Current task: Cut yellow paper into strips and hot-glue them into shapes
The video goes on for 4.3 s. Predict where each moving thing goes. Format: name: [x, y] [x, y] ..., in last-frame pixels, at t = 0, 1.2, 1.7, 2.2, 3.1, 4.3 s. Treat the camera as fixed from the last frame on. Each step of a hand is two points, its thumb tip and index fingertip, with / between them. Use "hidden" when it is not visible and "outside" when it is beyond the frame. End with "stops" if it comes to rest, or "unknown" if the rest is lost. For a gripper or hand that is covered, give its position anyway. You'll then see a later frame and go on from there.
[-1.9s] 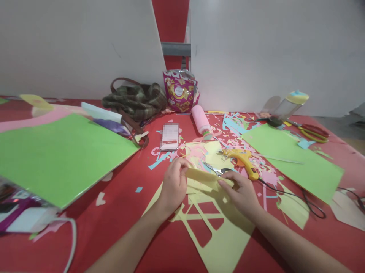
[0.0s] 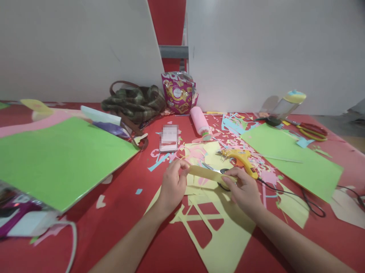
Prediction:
short yellow paper strip: [205, 174] [204, 177] [194, 181] [188, 170] [187, 151] [192, 151]
pink paper-wrapped bottle with propeller: [200, 121] [200, 121] [199, 120] [201, 125] [199, 160] [199, 160]
yellow hot glue gun: [241, 159] [241, 159] [241, 159] [241, 159] [239, 157] [244, 150]
left hand: [188, 168]/[188, 174] [195, 179]/[201, 178] [185, 175]/[194, 176] [177, 168]/[186, 167] [176, 164]/[186, 159] [186, 166]/[192, 160]
right hand: [226, 177]/[225, 179] [220, 180]/[216, 173] [199, 136]/[202, 132] [202, 137]/[203, 140] [238, 164]/[243, 163] [237, 165]/[231, 162]

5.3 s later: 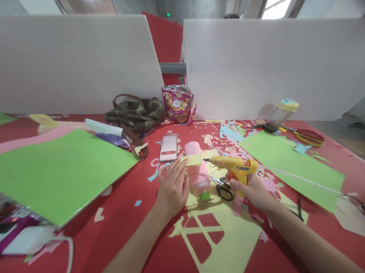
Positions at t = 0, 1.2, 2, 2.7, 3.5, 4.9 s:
short yellow paper strip: [192, 160] [192, 160] [192, 161] [193, 161] [194, 162] [205, 173]
yellow hot glue gun: [237, 167] [237, 169] [237, 169] [239, 168] [239, 165] [243, 159]
left hand: [187, 178]/[191, 170] [187, 178]/[191, 170] [187, 178]/[191, 170] [186, 179]/[191, 171] [187, 179]/[193, 171] [174, 187]/[199, 167]
right hand: [230, 181]/[228, 182] [230, 183]/[230, 184] [230, 182]/[231, 185] [231, 180]/[232, 183] [232, 177]/[232, 179] [246, 161]/[246, 160]

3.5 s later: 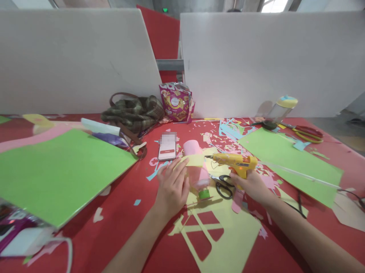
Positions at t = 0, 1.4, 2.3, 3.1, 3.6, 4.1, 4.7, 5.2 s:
short yellow paper strip: [193, 161] [204, 171] [227, 143] [239, 149] [235, 147] [229, 151] stops
pink paper-wrapped bottle with propeller: [197, 169] [197, 169] [197, 169] [199, 164] [199, 163] [206, 170] [206, 172] [208, 174]
yellow hot glue gun: [238, 163] [242, 156] [260, 168] stops
left hand: [186, 178]/[191, 169] [172, 186]/[198, 166] [185, 177]/[192, 171] [199, 166]/[210, 169] [198, 163]/[213, 165] [207, 175]/[223, 178] [210, 176]/[218, 176] [214, 180]/[219, 179]
right hand: [231, 175]/[231, 177] [246, 158]/[245, 157] [227, 136]/[226, 142] [240, 143]/[239, 146] [237, 143]/[236, 146] [230, 146]/[229, 148] stops

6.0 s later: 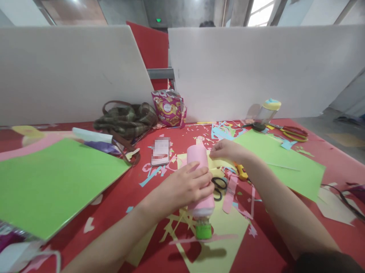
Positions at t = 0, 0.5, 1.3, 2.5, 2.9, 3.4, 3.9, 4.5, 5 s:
short yellow paper strip: [217, 162] [215, 162] [207, 144] [205, 139] [207, 139] [209, 144] [205, 144] stops
pink paper-wrapped bottle with propeller: [200, 184] [201, 185] [182, 163] [183, 157] [192, 148] [192, 153] [189, 154] stops
long yellow paper strip: [141, 246] [141, 246] [141, 246] [141, 246] [141, 246] [141, 246] [141, 246] [141, 238] [156, 186]
left hand: [205, 189]/[212, 188] [205, 191]/[211, 189] [186, 168]/[194, 156] [184, 162]/[190, 149] [191, 154]/[200, 151] [185, 158]/[197, 153] [172, 171]/[177, 171] [157, 199]/[161, 201] [148, 172]/[151, 171]
right hand: [211, 157]/[215, 160] [210, 157]/[214, 161] [221, 136]/[221, 138] [205, 159]/[205, 163] [226, 156]/[227, 163] [230, 154]/[234, 162] [224, 175]/[224, 179] [212, 207]/[210, 211] [212, 198]/[210, 202]

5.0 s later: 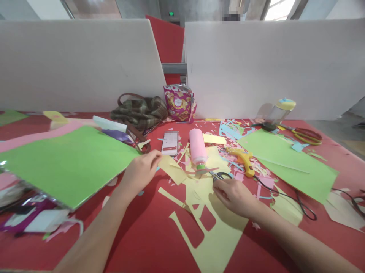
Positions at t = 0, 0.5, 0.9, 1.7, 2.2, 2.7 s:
short yellow paper strip: [214, 139] [214, 139] [214, 139] [217, 130] [215, 133] [215, 133]
pink paper-wrapped bottle with propeller: [197, 147] [197, 147] [197, 147] [206, 131] [201, 135] [201, 135]
long yellow paper strip: [172, 168] [166, 148] [202, 214] stops
left hand: [160, 159]/[162, 159] [146, 155]/[149, 151] [188, 193]/[193, 199] [188, 193]/[193, 200] [186, 192]/[191, 197] [187, 191]/[191, 196]
right hand: [218, 189]/[215, 193] [211, 187]/[200, 183] [204, 174]/[195, 167] [210, 141]/[212, 134] [213, 154]/[211, 149] [213, 170]/[214, 168]

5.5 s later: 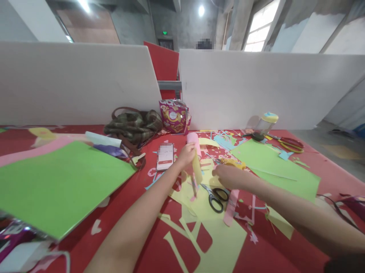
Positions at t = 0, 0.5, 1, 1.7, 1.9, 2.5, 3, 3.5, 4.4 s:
long yellow paper strip: [197, 167] [194, 182] [197, 221] [198, 209] [201, 200] [192, 186] [195, 182] [201, 192] [201, 187]
rounded yellow paper strip: [209, 174] [209, 174] [206, 177] [222, 161] [219, 178] [209, 196] [209, 190] [211, 193] [206, 189]
left hand: [194, 150]/[199, 154] [188, 165]/[192, 170] [195, 196]/[202, 197] [193, 188]/[197, 182] [191, 186]/[192, 180] [188, 184]/[189, 182] [188, 186]/[191, 180] [201, 205]/[204, 193] [190, 186]/[189, 179]
right hand: [220, 178]/[216, 179] [221, 189]/[213, 184] [209, 175]/[209, 170] [228, 156]/[226, 154] [225, 176]/[222, 174] [222, 193]/[214, 195] [223, 192]/[216, 192] [219, 196]/[211, 197] [218, 184]/[218, 177]

